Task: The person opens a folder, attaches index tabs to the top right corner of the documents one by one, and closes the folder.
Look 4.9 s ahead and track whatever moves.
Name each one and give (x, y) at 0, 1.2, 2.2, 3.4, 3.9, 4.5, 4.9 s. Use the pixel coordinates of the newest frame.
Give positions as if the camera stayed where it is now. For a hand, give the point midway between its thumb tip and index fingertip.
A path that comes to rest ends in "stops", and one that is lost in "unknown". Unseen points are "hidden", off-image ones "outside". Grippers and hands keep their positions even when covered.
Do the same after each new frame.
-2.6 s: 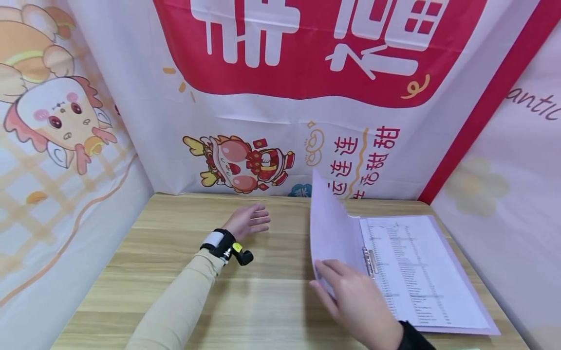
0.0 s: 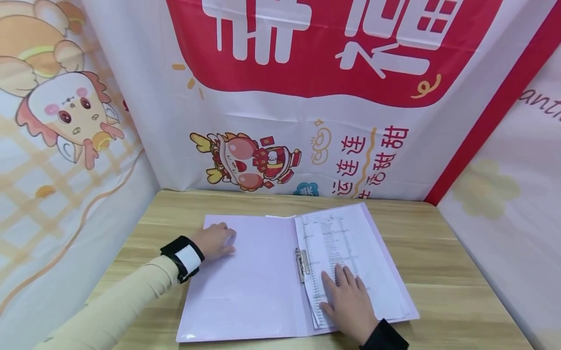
lilac clip folder: (295, 275) (287, 263) stops
printed white document sheet: (349, 263) (338, 268) stops
left hand: (231, 243) (253, 271) (256, 266) (330, 321) (323, 322) stops
right hand: (316, 290) (309, 262) (289, 263) (380, 289) (450, 335) outside outside

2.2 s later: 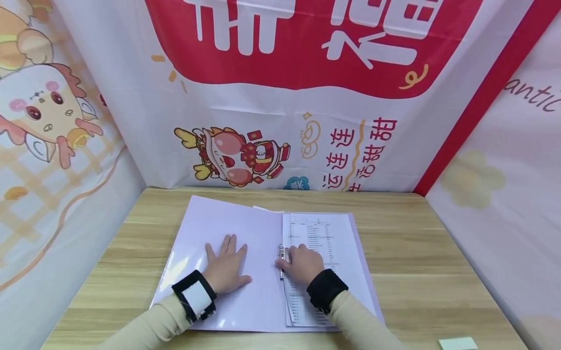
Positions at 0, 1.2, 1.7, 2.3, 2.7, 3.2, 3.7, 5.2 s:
pale green index tab pad: (458, 343) (458, 343) (458, 343) (459, 343) (456, 342) (438, 327) (396, 309) (333, 295)
left hand: (246, 263) (320, 316) (314, 317) (313, 317) (314, 318) (316, 318) (319, 304) (318, 289)
right hand: (279, 260) (370, 283) (438, 324) (453, 344) (454, 347) (437, 332) (394, 315) (337, 297)

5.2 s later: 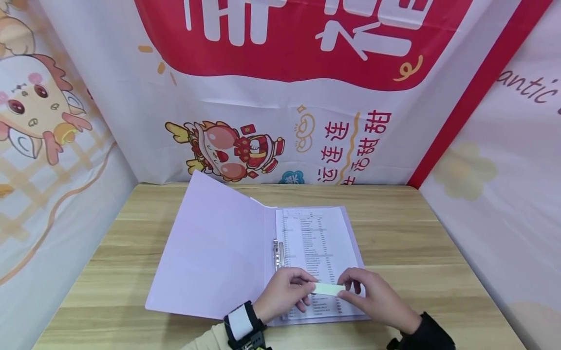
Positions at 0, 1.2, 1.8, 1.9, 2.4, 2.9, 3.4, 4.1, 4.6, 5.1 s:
pale green index tab pad: (328, 289) (325, 289) (322, 295) (323, 296) (321, 298) (316, 296) (316, 296) (310, 295) (319, 318) (321, 334)
single pale green index tab: hidden (326, 284) (321, 288) (320, 287) (320, 288) (319, 289) (319, 287) (334, 280) stops
left hand: (313, 283) (312, 278) (315, 280) (316, 282) (321, 299) (315, 295) (313, 296) (309, 299) (316, 320) (317, 336)
right hand: (332, 290) (331, 282) (324, 286) (323, 288) (325, 286) (330, 290) (332, 288) (344, 282) (347, 277) (346, 276)

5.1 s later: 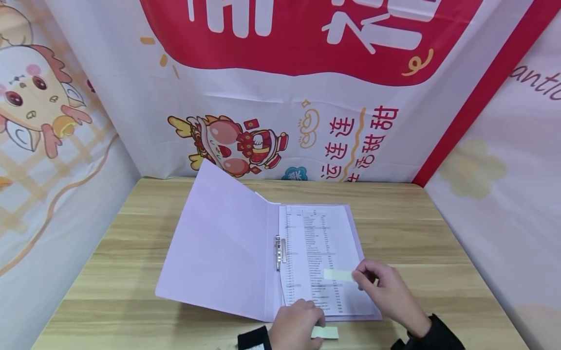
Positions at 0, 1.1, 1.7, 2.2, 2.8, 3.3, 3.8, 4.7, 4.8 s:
single pale green index tab: (339, 276) (351, 254) (357, 223) (351, 215) (345, 212) (345, 211) (345, 213) (340, 211) (340, 212)
left hand: (319, 335) (327, 269) (322, 215) (326, 221) (332, 227) stops
right hand: (349, 275) (360, 254) (365, 221) (358, 213) (352, 213) (351, 212) (351, 213) (342, 215) (340, 215)

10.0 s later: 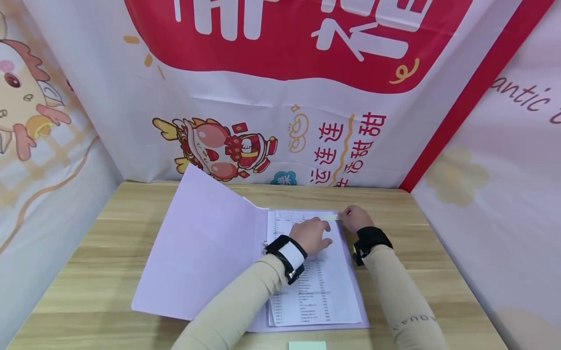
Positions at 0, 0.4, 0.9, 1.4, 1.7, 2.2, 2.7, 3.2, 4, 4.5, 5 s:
single pale green index tab: (333, 217) (336, 217) (336, 217) (336, 217) (336, 217) (336, 217) (336, 217) (337, 215) (336, 213) (335, 191) (256, 175)
printed white document sheet: (312, 265) (312, 265) (312, 265) (312, 265) (312, 265) (312, 265) (311, 264) (311, 263) (307, 257) (299, 246) (264, 254)
left hand: (326, 237) (325, 259) (312, 287) (307, 292) (304, 294) (308, 293) (307, 291) (316, 295) (313, 294) (293, 292) (261, 299)
right hand: (337, 216) (337, 221) (343, 252) (347, 287) (346, 288) (345, 289) (342, 287) (342, 283) (336, 268) (318, 257) (282, 248)

